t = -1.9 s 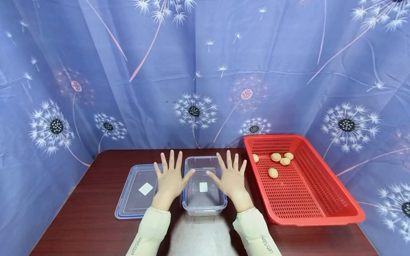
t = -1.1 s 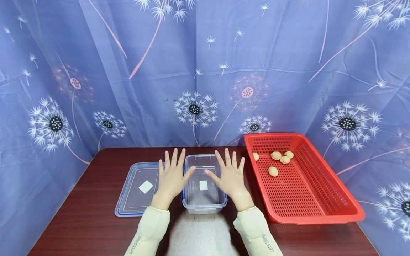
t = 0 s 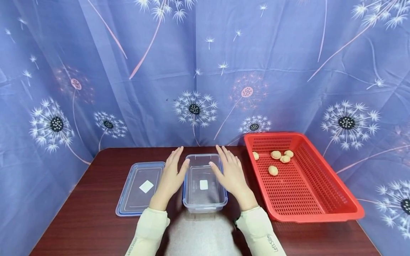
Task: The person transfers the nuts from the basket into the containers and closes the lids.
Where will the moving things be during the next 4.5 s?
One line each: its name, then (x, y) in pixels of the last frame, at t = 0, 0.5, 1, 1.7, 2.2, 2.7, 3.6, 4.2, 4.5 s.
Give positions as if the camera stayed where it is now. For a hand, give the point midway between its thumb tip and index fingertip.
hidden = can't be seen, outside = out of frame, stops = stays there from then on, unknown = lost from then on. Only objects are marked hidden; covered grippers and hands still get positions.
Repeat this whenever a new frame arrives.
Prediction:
left hand: (188, 154) (182, 155) (184, 165) (187, 172) (187, 172) unknown

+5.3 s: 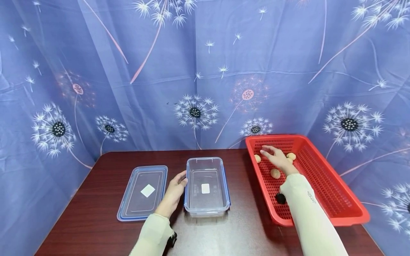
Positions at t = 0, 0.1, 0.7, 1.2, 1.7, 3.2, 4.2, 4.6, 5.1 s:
tan walnut: (258, 159) (258, 159) (258, 159) (257, 159) (258, 160) (261, 149) (255, 134) (247, 130) (233, 129)
right hand: (264, 149) (263, 150) (261, 154) (260, 157) (259, 160) (264, 149) (258, 134) (249, 131) (236, 130)

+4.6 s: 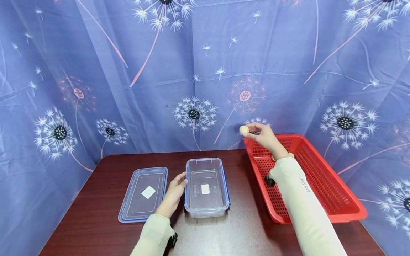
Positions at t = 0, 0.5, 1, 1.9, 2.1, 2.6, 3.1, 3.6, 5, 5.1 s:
tan walnut: (244, 130) (231, 129) (219, 134) (208, 153) (207, 158) (201, 168) (196, 173) (195, 178) stops
right hand: (246, 131) (234, 130) (222, 135) (211, 154) (209, 159) (204, 169) (198, 175) (197, 179) (217, 147) (222, 145)

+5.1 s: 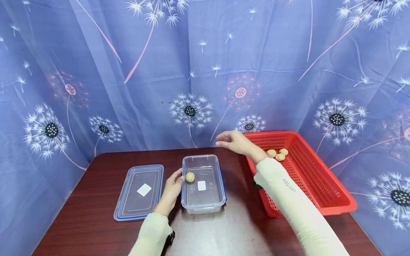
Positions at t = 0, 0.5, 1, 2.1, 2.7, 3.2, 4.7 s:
tan walnut: (269, 168) (269, 168) (269, 168) (269, 168) (267, 170) (267, 170) (265, 159)
right hand: (219, 142) (250, 131) (266, 138) (273, 165) (272, 169) (271, 170) (269, 159)

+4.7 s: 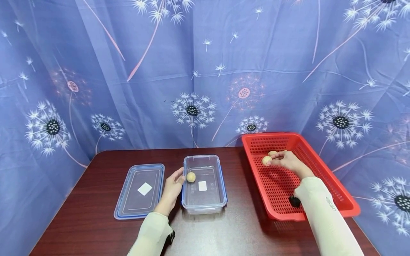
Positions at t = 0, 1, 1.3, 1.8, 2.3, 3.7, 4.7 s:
tan walnut: (267, 161) (266, 145) (260, 140) (243, 134) (224, 135) (205, 160) (199, 163)
right hand: (271, 161) (271, 145) (265, 141) (247, 135) (228, 137) (209, 160) (202, 164)

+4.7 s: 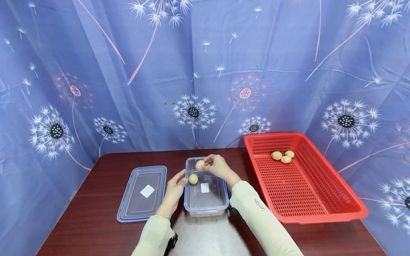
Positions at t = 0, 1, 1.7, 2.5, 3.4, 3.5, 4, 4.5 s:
right hand: (204, 166) (208, 152) (246, 131) (280, 135) (289, 151) (291, 152) (291, 158) (290, 161)

